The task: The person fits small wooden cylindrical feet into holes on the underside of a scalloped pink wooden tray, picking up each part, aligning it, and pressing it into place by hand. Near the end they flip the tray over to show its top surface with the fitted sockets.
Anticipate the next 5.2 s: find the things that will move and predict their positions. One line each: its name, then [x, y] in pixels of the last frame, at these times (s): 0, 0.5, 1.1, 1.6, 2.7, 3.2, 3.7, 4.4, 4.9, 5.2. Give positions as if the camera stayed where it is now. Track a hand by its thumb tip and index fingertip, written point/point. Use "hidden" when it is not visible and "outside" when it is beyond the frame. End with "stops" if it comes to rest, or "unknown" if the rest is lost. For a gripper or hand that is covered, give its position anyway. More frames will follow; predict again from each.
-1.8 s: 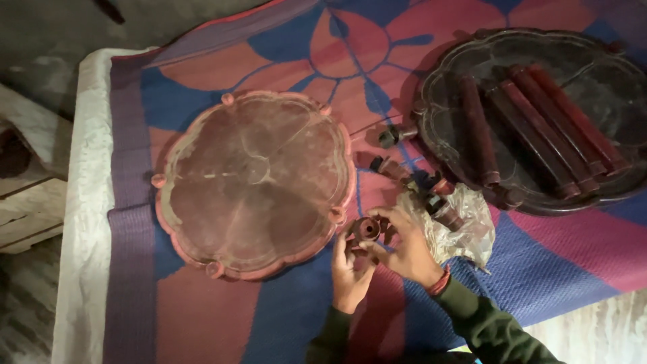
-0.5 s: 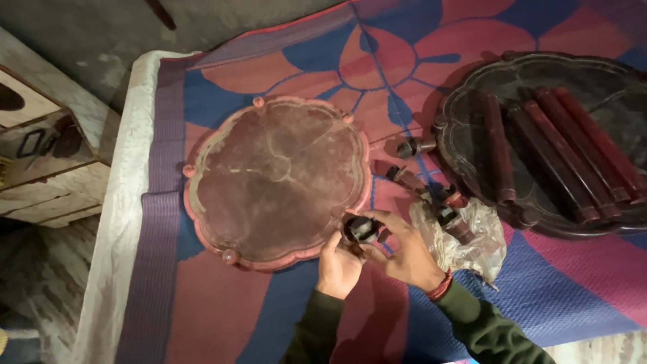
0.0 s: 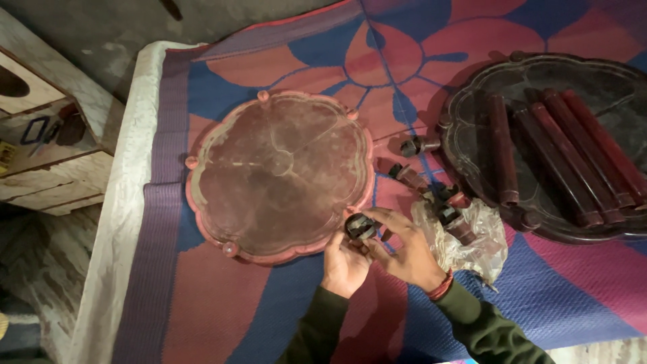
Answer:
maroon cylindrical foot with black caster: [361, 229] [369, 228] [368, 228] [365, 221] [391, 227] [409, 225] [428, 217] [409, 221] [428, 217] [444, 193]
left hand: [341, 223]/[356, 222] [343, 232]/[353, 225] [358, 227]/[359, 222] [361, 233]/[353, 224] [380, 248]/[375, 224] [379, 257]/[375, 232] [384, 263]/[378, 240] [374, 272]/[366, 251] stops
right hand: [370, 245]/[366, 211] [369, 243]/[374, 213] [396, 237]/[381, 251] [389, 244]/[379, 251] [387, 248]/[393, 218] [425, 217]/[408, 218] [442, 207]/[417, 210] [405, 242]/[411, 215] [429, 214]/[432, 204] [438, 191]/[448, 182]

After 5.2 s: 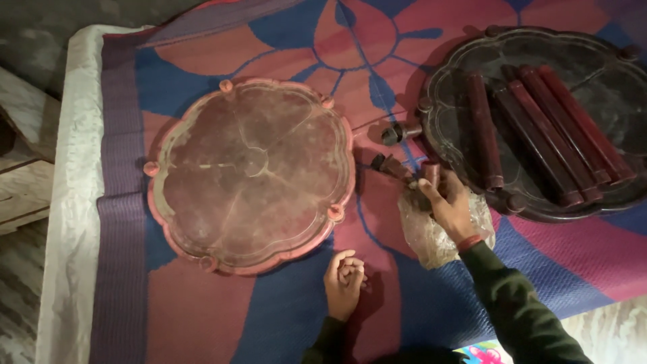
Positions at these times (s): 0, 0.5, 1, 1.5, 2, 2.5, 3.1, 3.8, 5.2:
scalloped pink tray: [252, 175] [252, 175] [252, 175] [252, 175] [252, 175] [252, 175] [252, 175] [252, 171] [281, 62]
maroon cylindrical foot with black caster: [430, 182] [422, 154] [422, 159] [417, 155] stops
left hand: [362, 262]/[355, 246] [357, 267]/[353, 252] [345, 263]/[345, 252] [354, 260]/[352, 249] [299, 247]/[334, 231] [373, 231]/[363, 199] [268, 237]/[264, 229] [197, 227]/[211, 227] [261, 232]/[263, 212]
right hand: [421, 178]/[430, 167] [404, 157]/[423, 146] [407, 169]/[427, 146] [401, 180]/[410, 157] [331, 277]/[321, 248] [359, 214]/[342, 192] [359, 205]/[356, 188] [319, 165]/[326, 176] [368, 188]/[388, 185]

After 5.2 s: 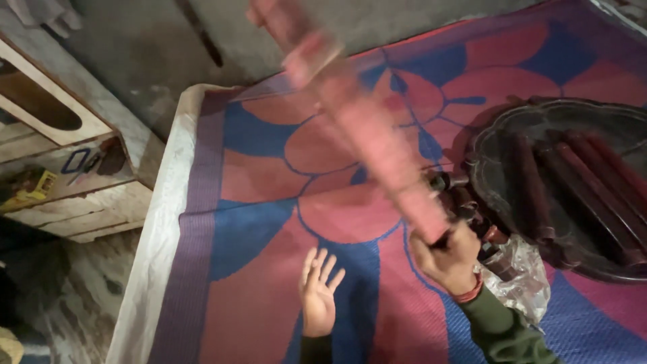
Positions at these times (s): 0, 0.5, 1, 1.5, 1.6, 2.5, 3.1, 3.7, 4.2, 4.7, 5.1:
scalloped pink tray: [354, 116] [353, 216] [358, 225] [359, 226] [358, 226] [357, 226] [349, 212] [293, 135] [320, 201] [322, 236] [324, 238]
left hand: [312, 261]/[313, 245] [312, 276]/[315, 271] [329, 311]/[328, 297] [329, 317]/[326, 302] [329, 319]/[327, 302] [328, 314]/[328, 293] [340, 303]/[357, 279] [310, 298]/[347, 277] [245, 326]/[256, 292] [269, 322]/[259, 300] [290, 325]/[277, 306]
right hand: [418, 226]/[437, 224] [396, 297]/[390, 287] [412, 318]/[393, 291] [419, 314]/[411, 287] [424, 317]/[423, 285] [438, 304]/[436, 270] [418, 260]/[408, 241] [391, 201]/[395, 195] [400, 235]/[397, 224] [392, 258]/[392, 244] [391, 260]/[385, 253]

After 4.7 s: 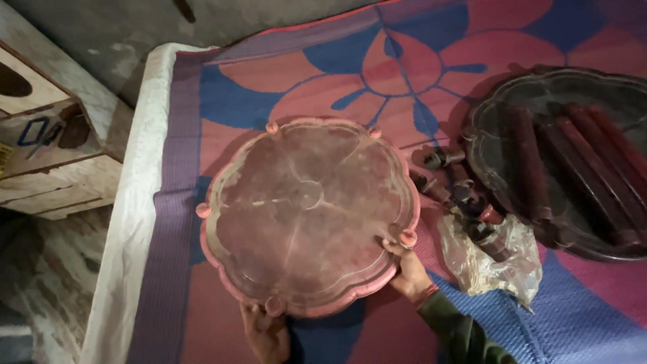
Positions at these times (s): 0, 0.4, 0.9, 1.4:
scalloped pink tray: [310, 214] [312, 216] [325, 201] [324, 193]
left hand: [257, 302]/[245, 279] [278, 304]/[264, 286] [270, 269]/[261, 257] [264, 257]/[256, 251]
right hand: [382, 235]/[382, 220] [381, 237]/[374, 229] [388, 237]/[381, 228] [381, 237]/[366, 232]

